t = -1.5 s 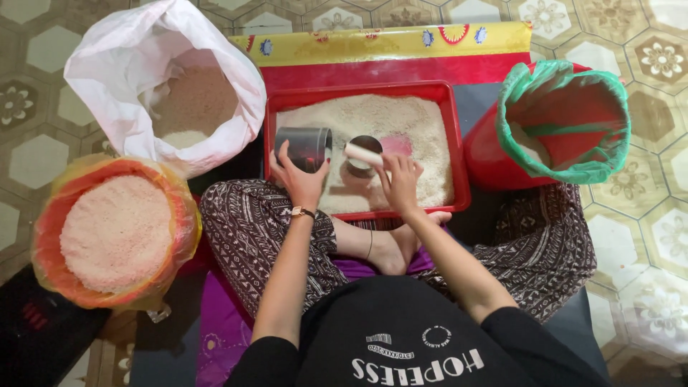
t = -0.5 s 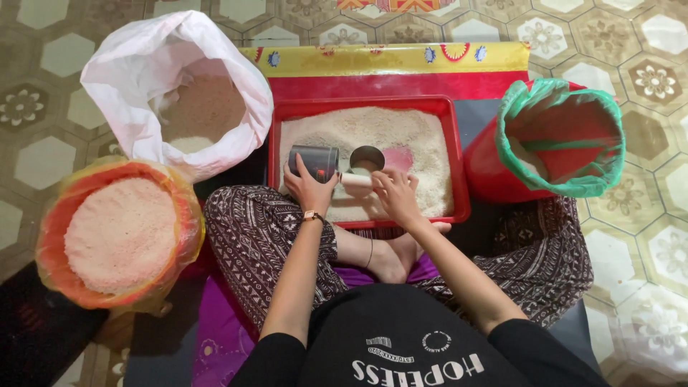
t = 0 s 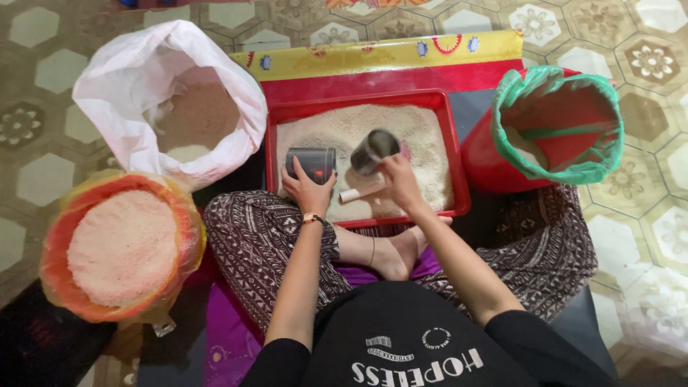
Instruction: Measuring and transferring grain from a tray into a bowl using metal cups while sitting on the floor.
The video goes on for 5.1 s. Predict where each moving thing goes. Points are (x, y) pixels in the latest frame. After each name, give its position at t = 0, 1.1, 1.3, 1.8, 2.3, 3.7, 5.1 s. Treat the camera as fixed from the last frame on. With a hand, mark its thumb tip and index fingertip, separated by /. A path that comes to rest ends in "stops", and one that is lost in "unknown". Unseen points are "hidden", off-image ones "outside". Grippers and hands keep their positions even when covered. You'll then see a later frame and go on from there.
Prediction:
large dark grey metal cup: (311, 164) (292, 170) (292, 170) (305, 156) (322, 151) (319, 130) (298, 163)
shiny steel measuring cup: (375, 152) (537, 118) (464, 113) (364, 136) (368, 156) (358, 156) (378, 152)
left hand: (337, 176)/(294, 156) (413, 150)/(435, 141) (399, 148)/(420, 138) (331, 162)/(295, 140) (345, 159)/(307, 138) (345, 148)/(301, 123) (322, 173)/(287, 154)
right hand: (380, 169)/(377, 169) (553, 145)/(552, 129) (473, 139)/(469, 135) (368, 150)/(365, 152) (382, 159)/(378, 160) (367, 196)/(368, 179) (386, 167)/(384, 164)

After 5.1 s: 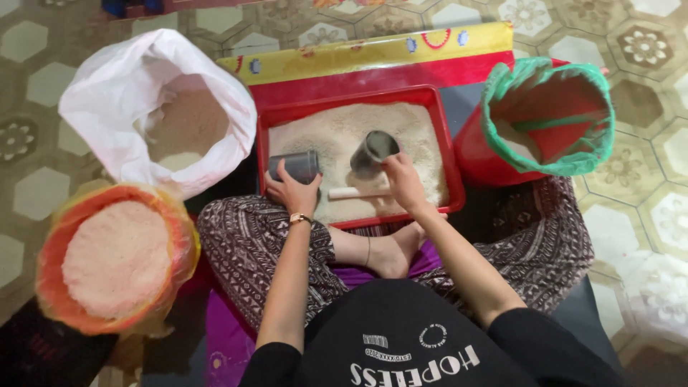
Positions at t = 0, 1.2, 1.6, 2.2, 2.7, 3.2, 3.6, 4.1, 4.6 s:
shiny steel measuring cup: (374, 154) (391, 158) stops
right hand: (383, 167)/(381, 165) (396, 168)/(392, 170) (586, 196)/(597, 194) (614, 279)/(615, 273) (616, 308)/(612, 302) (572, 304)/(569, 301) (565, 319)/(563, 320) (484, 227)/(487, 231) (450, 237)/(449, 230)

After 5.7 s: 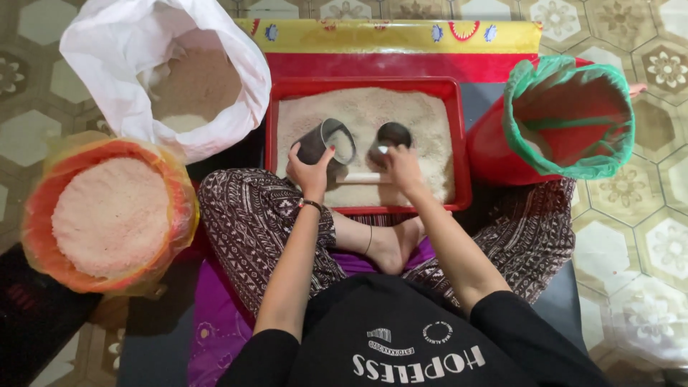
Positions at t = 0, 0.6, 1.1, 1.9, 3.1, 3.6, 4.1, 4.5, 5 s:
large dark grey metal cup: (326, 143) (356, 115) (320, 118) (316, 149) (316, 147) (321, 140) (321, 135) (337, 124) (334, 119)
shiny steel measuring cup: (390, 144) (380, 148) (380, 148) (380, 148) (449, 122) (369, 148) stops
white cylindrical leveling stick: (364, 178) (374, 177) (380, 161) (368, 185) stops
left hand: (336, 150)/(299, 143) (374, 145)/(352, 109) (347, 143)/(312, 111) (341, 164)/(306, 136) (340, 161)/(306, 134) (345, 157)/(311, 131) (335, 144)/(296, 128) (358, 152)/(325, 121) (356, 145)/(323, 114)
right hand: (385, 158)/(389, 158) (370, 184)/(371, 173) (387, 168)/(387, 158) (384, 179)/(381, 162) (462, 135)/(461, 134) (384, 151)/(383, 149) (374, 165)/(375, 162) (370, 191)/(377, 181) (372, 190)/(377, 176)

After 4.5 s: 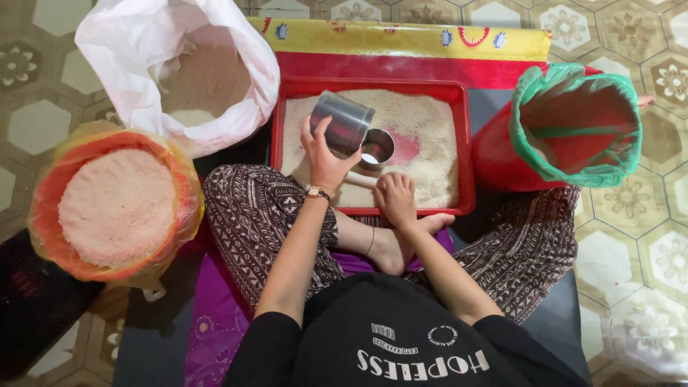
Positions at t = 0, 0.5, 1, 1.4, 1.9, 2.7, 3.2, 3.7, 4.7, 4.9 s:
large dark grey metal cup: (342, 121) (339, 116) (316, 146) (318, 148) (318, 145) (316, 146) (325, 141) (327, 135) (356, 120) (342, 121)
shiny steel measuring cup: (375, 148) (375, 148) (375, 148) (375, 148) (401, 139) (561, 102) (390, 144) (416, 131) (374, 153) (374, 153)
white cylindrical leveling stick: (371, 182) (373, 180) (380, 127) (366, 180) (369, 182) stops
left hand: (362, 150)/(331, 118) (361, 143)/(329, 111) (341, 163)/(305, 133) (342, 163)/(306, 134) (344, 161)/(309, 135) (340, 161)/(307, 134) (349, 158)/(315, 131) (326, 140)/(296, 140) (369, 153)/(349, 111) (363, 145)/(330, 107)
right hand: (372, 190)/(380, 181) (374, 189)/(379, 175) (384, 138)/(388, 126) (375, 179)/(377, 165) (404, 160)/(400, 159) (576, 134)/(562, 134) (395, 150)/(395, 151) (414, 143)/(413, 137) (372, 190)/(376, 176) (372, 190)/(375, 177)

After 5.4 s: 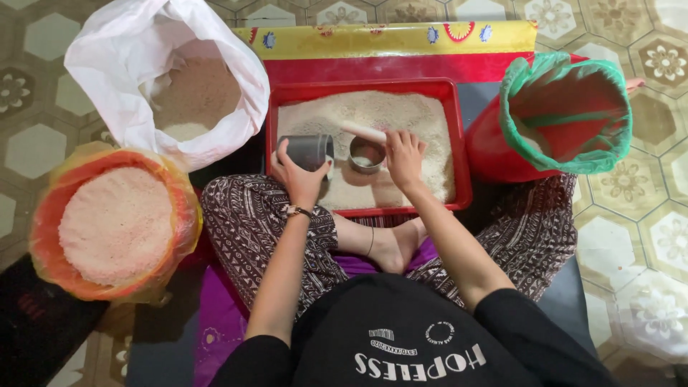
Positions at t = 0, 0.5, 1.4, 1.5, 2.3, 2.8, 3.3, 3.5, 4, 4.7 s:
large dark grey metal cup: (306, 152) (310, 154) (310, 155) (309, 155) (310, 153) (318, 148) (326, 140) (329, 128) (347, 123) (306, 152)
shiny steel measuring cup: (367, 154) (367, 154) (435, 116) (478, 100) (433, 129) (368, 151) (373, 151) (364, 154) stops
white cylindrical leveling stick: (371, 133) (366, 170) (368, 184) (368, 184) (368, 184) (368, 184) (368, 184) (368, 184) (367, 184) (370, 131)
left hand: (330, 164)/(288, 139) (334, 168)/(293, 141) (336, 168)/(298, 141) (336, 169)/(298, 141) (338, 166)/(301, 141) (337, 161)/(300, 136) (338, 146)/(294, 132) (351, 150)/(312, 117) (359, 153)/(343, 114) (329, 163)/(292, 134)
right hand: (382, 145)/(384, 134) (380, 180)/(380, 170) (443, 144)/(439, 136) (483, 133)/(480, 122) (449, 139)/(445, 136) (381, 156)/(380, 153) (378, 169)/(379, 167) (359, 179)/(361, 168) (369, 191)/(370, 182) (370, 135)/(371, 125)

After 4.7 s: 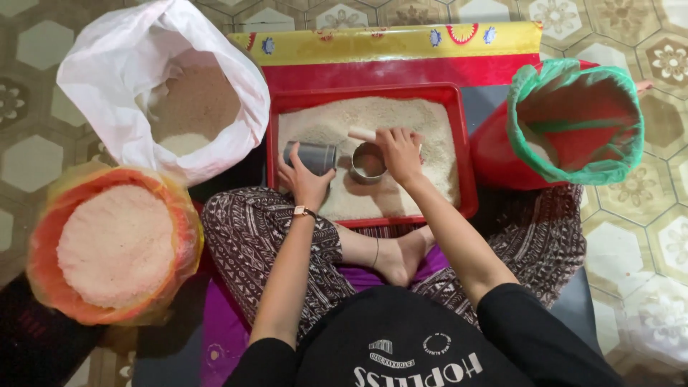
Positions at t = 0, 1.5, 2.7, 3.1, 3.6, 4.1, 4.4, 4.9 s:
large dark grey metal cup: (311, 158) (301, 173) stops
shiny steel measuring cup: (368, 162) (577, 115) (197, 100) (180, 121) (194, 134) (175, 98) (98, 144) (109, 223)
white cylindrical leveling stick: (376, 138) (374, 195) stops
left hand: (335, 172)/(298, 143) (331, 153)/(342, 113) (124, 135)/(86, 135) (123, 136)/(95, 129) (125, 136)/(106, 127) (100, 125)/(84, 117) (36, 228)/outside (93, 252)/(74, 266)
right hand: (377, 143)/(379, 133) (595, 137)/(593, 127) (237, 122)/(227, 121) (181, 122)/(203, 124) (186, 140)/(203, 112) (186, 106)/(197, 69) (129, 171)/(92, 110) (133, 237)/(63, 226)

